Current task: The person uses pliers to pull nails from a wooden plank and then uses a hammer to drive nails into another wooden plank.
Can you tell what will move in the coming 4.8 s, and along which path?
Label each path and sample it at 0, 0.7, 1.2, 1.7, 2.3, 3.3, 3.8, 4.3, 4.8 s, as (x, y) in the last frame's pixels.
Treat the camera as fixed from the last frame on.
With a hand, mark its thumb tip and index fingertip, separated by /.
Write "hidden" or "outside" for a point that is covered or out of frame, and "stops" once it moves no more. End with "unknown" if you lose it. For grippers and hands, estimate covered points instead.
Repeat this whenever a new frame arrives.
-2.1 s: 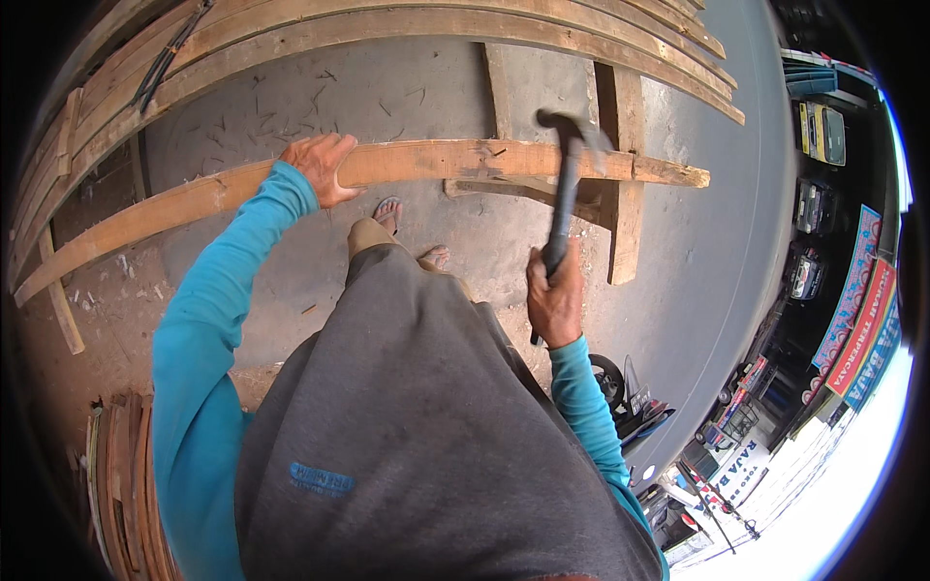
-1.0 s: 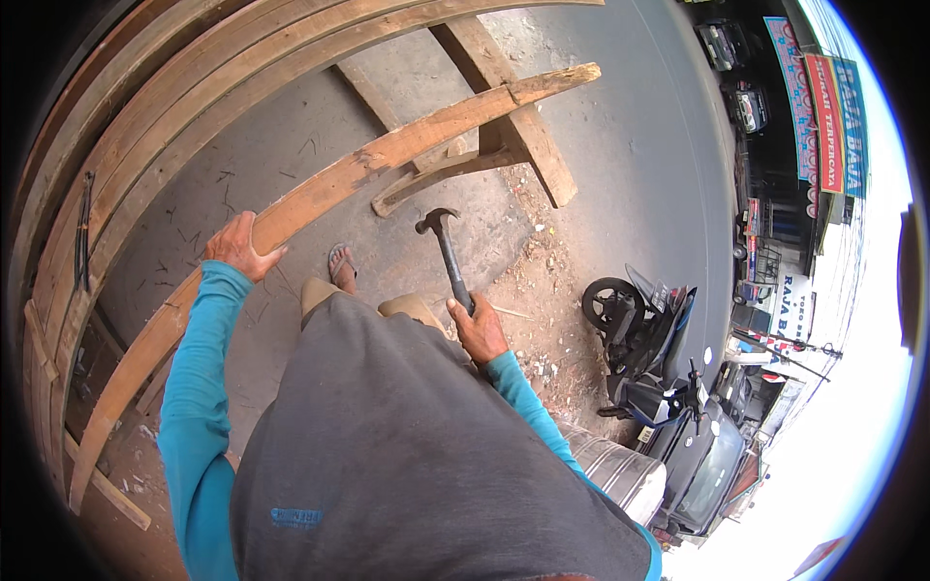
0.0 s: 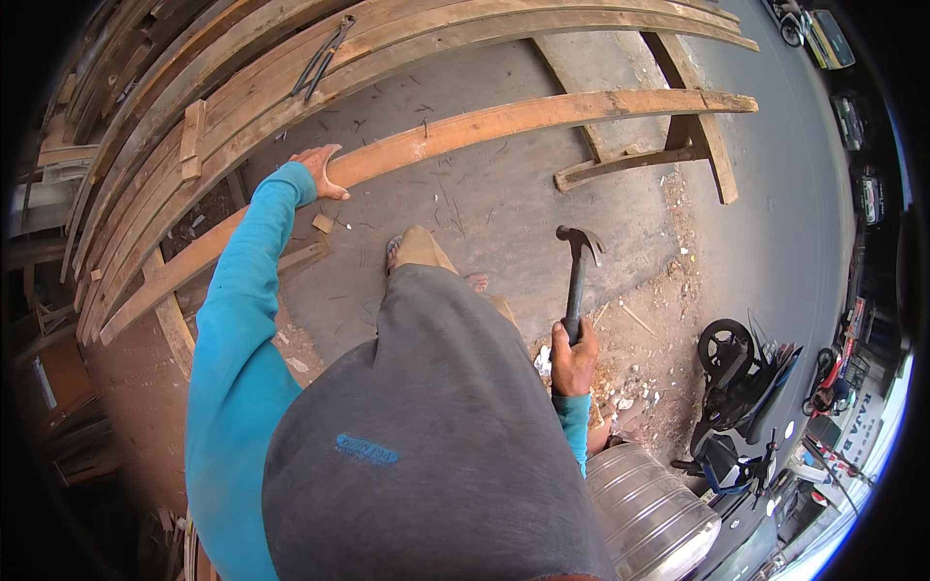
claw hammer with dark handle: (575, 295) (431, 182) outside outside (344, 31) (404, 134) (122, 7) (369, 154) (397, 210)
long reddish wooden plank: (407, 148) (369, 161) (381, 151) (382, 156) (387, 159) (398, 161) (403, 160) stops
left hand: (342, 195)/(336, 144) (315, 194)/(311, 156) (318, 187)/(315, 154) (319, 191)/(314, 158) stops
right hand: (559, 325)/(562, 329) (434, 202)/(448, 201) outside (314, 20)/(348, 40) (318, 92)/(351, 105) (366, 177)/(384, 179) outside/(224, 2) (351, 182)/(367, 192) (390, 232)/(401, 236)

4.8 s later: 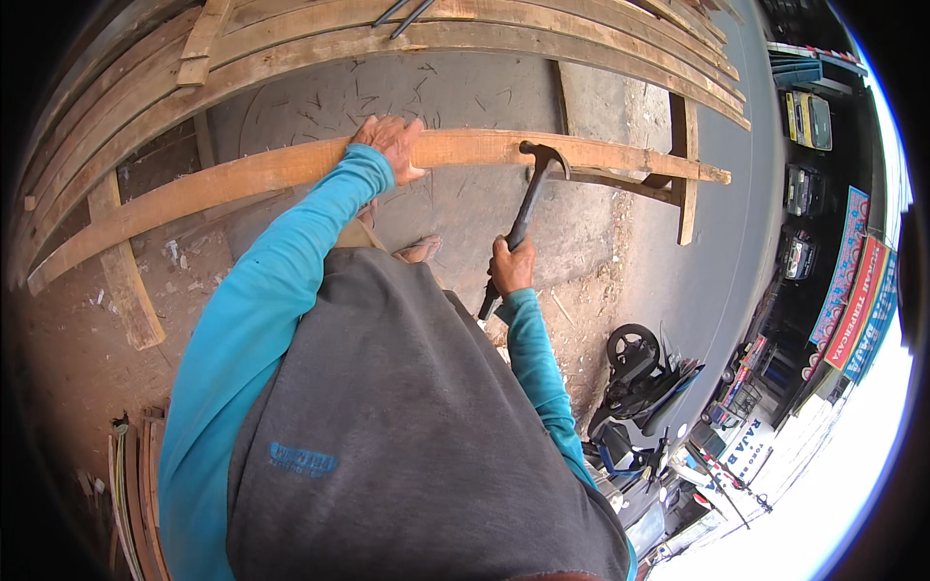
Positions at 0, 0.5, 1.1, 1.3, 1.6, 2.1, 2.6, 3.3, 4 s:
claw hammer with dark handle: (522, 221) (472, 306) (437, 363) (313, 348) (128, 352) hidden hidden hidden hidden
long reddish wooden plank: (458, 147) (410, 152) (334, 153) (334, 153) (300, 160) (276, 162) (281, 161) (284, 161) (275, 157)
left hand: (423, 172)/(411, 133) (410, 185)/(407, 141) (270, 367)/(261, 356) (181, 354)/(172, 345) (96, 305)/(69, 283) (82, 296)/(63, 267) stops
right hand: (513, 241)/(520, 245) (465, 336)/(468, 349) (427, 377)/(441, 383) (317, 376)/(334, 373) (141, 386)/(150, 380) (48, 391)/(52, 380) unknown

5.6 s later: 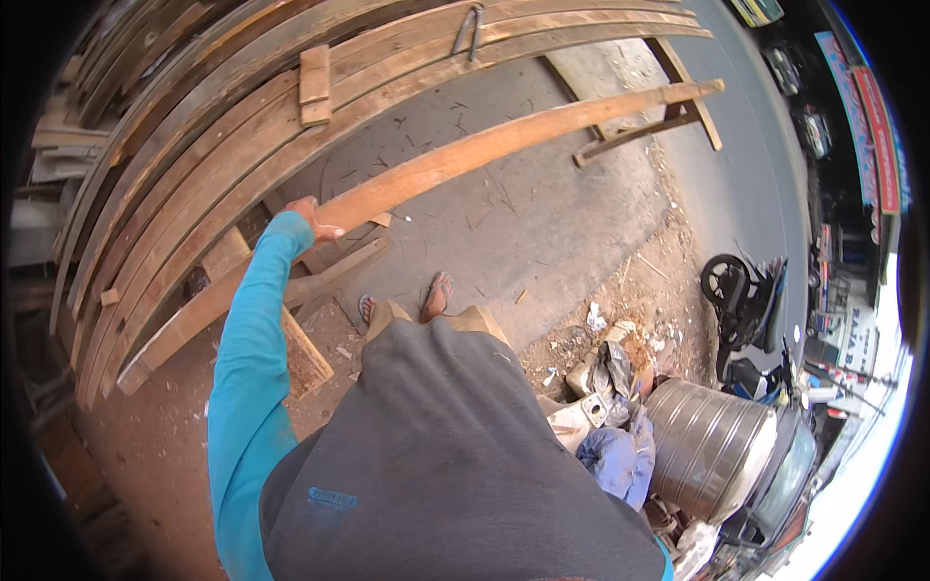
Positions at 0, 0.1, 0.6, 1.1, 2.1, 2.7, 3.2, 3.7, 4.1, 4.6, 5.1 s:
claw hammer with dark handle: hidden hidden (564, 330) hidden hidden (584, 243) (634, 158) (627, 128) (653, 120) (657, 54) (620, 79)
long reddish wooden plank: (472, 151) (456, 194) (486, 218) (507, 201) (529, 195) (582, 150) (565, 165) (546, 130) (547, 140) stops
short wooden block: (315, 84) (315, 84) (315, 84) (315, 84) (315, 84) (315, 84) (315, 84) (315, 84) (350, 60) (455, 88) (503, 228)
left hand: (338, 237)/(314, 208) (357, 253)/(342, 227) (370, 274)/(365, 255) (391, 288)/(367, 253) (401, 258)/(381, 247) (557, 169)/(537, 124) (550, 168)/(539, 138) (535, 123)/(518, 101) (378, 54)/(338, 44) (503, 93)/(453, 86) (554, 235)/(515, 246)
right hand: (527, 396)/(533, 405) (535, 382)/(540, 392) (558, 338)/(563, 350) (546, 344)/(558, 353) (564, 319)/(570, 330) (584, 247)/(580, 266) (629, 150)/(628, 158) (625, 119)/(623, 125) (667, 110)/(653, 111) (696, 66)/(664, 64) (617, 53)/(612, 58)

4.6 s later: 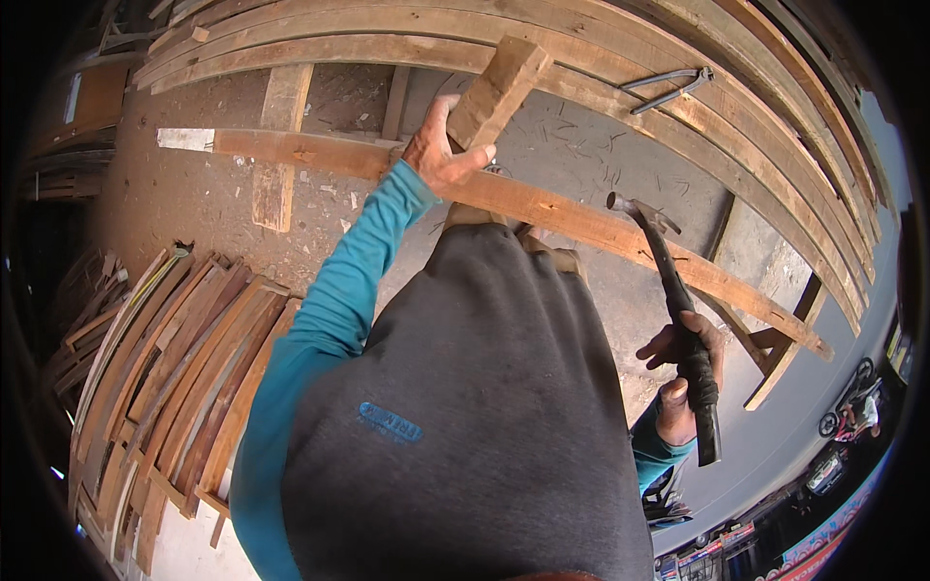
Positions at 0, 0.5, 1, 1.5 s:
claw hammer with dark handle: (676, 298) (578, 272) (324, 315) (306, 293)
short wooden block: (497, 94) (433, 247) (335, 228) (332, 144)
left hand: (484, 149)/(455, 99) (437, 302)/(404, 277) (329, 267)/(318, 260) (310, 199)/(284, 191)
right hand: (671, 383)/(680, 312) (601, 246)/(603, 239) (319, 334)/(322, 320) (317, 345)/(310, 328)

